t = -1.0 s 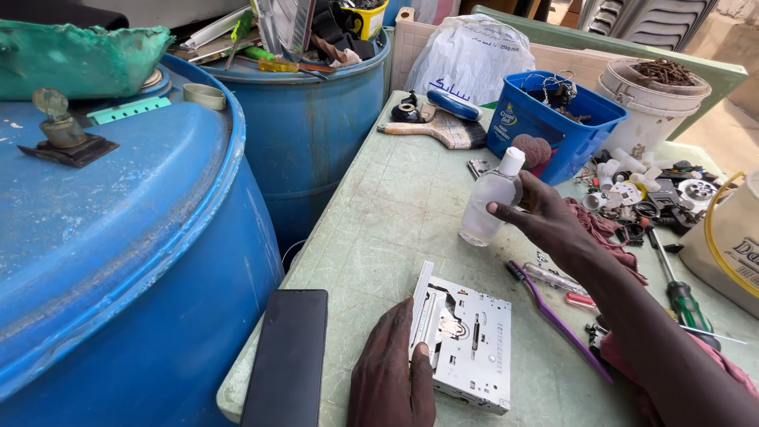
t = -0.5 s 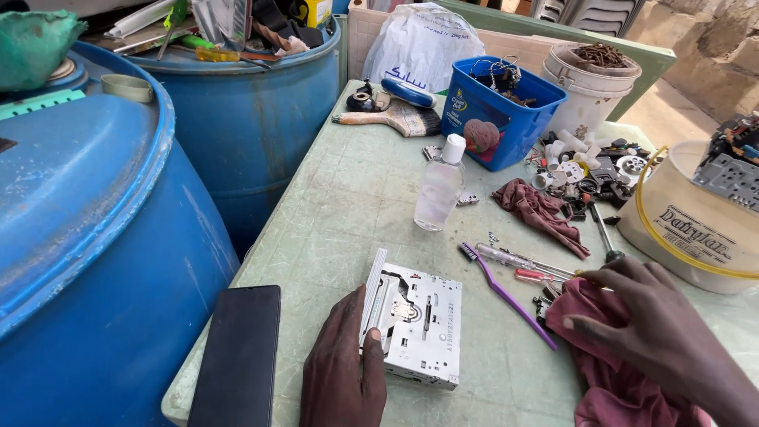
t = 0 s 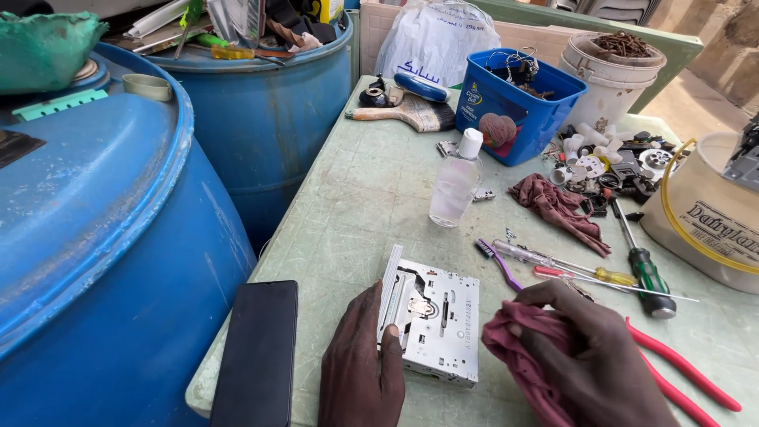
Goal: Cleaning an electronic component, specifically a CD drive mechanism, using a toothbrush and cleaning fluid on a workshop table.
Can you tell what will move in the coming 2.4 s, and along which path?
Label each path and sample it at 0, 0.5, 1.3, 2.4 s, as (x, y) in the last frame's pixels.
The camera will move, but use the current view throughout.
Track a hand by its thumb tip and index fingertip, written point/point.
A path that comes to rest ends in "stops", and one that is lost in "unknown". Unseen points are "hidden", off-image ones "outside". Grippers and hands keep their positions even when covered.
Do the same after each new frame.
large pinkish-maroon cloth: (528, 350) (515, 386) (499, 395) (507, 401)
left hand: (390, 328)/(382, 281) (385, 331)/(385, 281) (388, 333)/(395, 289) (388, 336)/(395, 290)
right hand: (512, 332)/(508, 318) (467, 352)/(444, 339) (478, 343)/(455, 341) (453, 329)/(438, 333)

